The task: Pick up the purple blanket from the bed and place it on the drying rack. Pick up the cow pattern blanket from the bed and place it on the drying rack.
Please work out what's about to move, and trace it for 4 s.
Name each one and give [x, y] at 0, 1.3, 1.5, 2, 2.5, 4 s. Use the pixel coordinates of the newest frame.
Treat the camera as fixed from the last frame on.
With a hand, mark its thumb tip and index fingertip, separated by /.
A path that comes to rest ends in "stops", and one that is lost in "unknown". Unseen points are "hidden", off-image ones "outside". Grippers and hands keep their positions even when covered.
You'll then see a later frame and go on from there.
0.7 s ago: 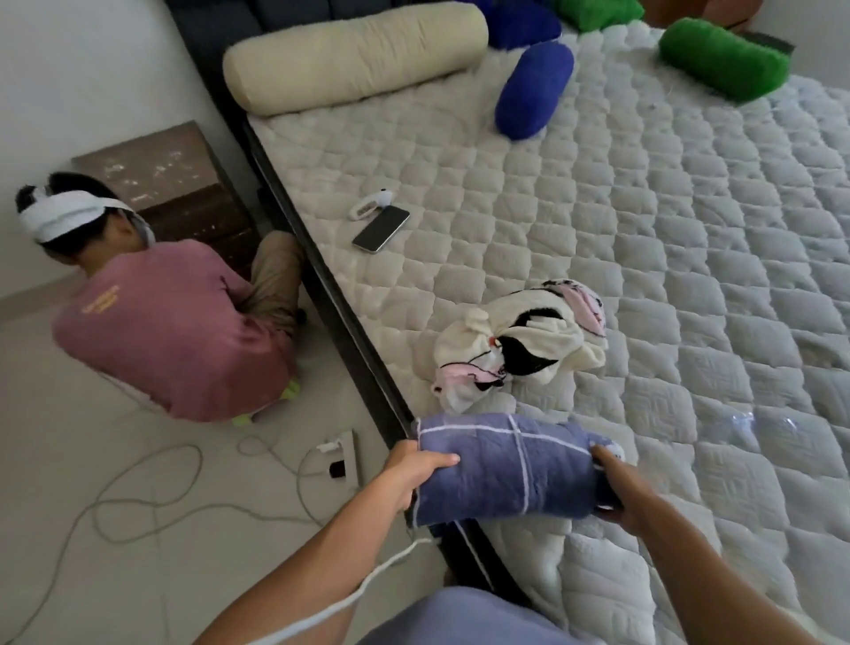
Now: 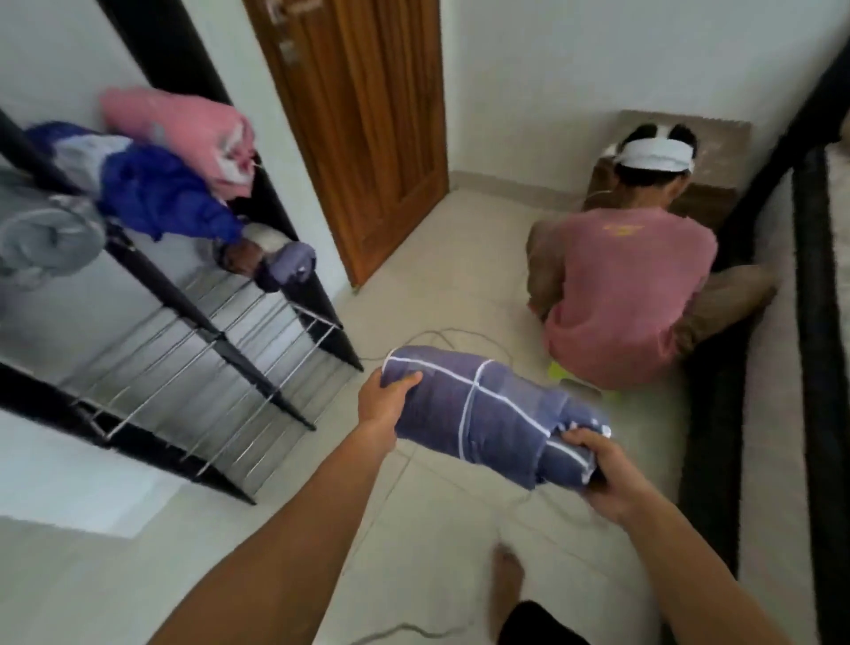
rolled purple blanket with white stripes: [489, 416] [239, 291] [235, 294] [233, 290] [225, 291] [225, 291]
left hand: [427, 369]/[404, 370] [226, 273]/[231, 296] [231, 283]/[223, 297] [226, 296]/[220, 296] [380, 305]/[377, 309] outside
right hand: [560, 438]/[551, 426] [248, 286]/[258, 285] [246, 293]/[254, 290] [246, 291]/[268, 291] [431, 330]/[442, 329] outside

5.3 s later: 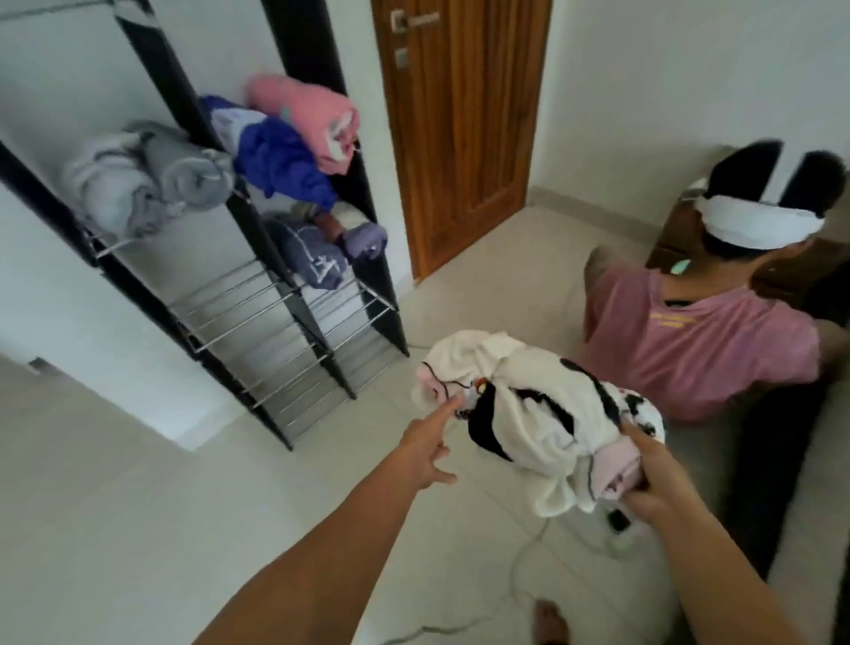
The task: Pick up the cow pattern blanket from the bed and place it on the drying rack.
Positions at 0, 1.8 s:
cow pattern blanket: [538, 415] [249, 278]
left hand: [469, 391]/[448, 416] [235, 258]/[236, 258]
right hand: [610, 405]/[599, 418] [249, 278]/[256, 282]

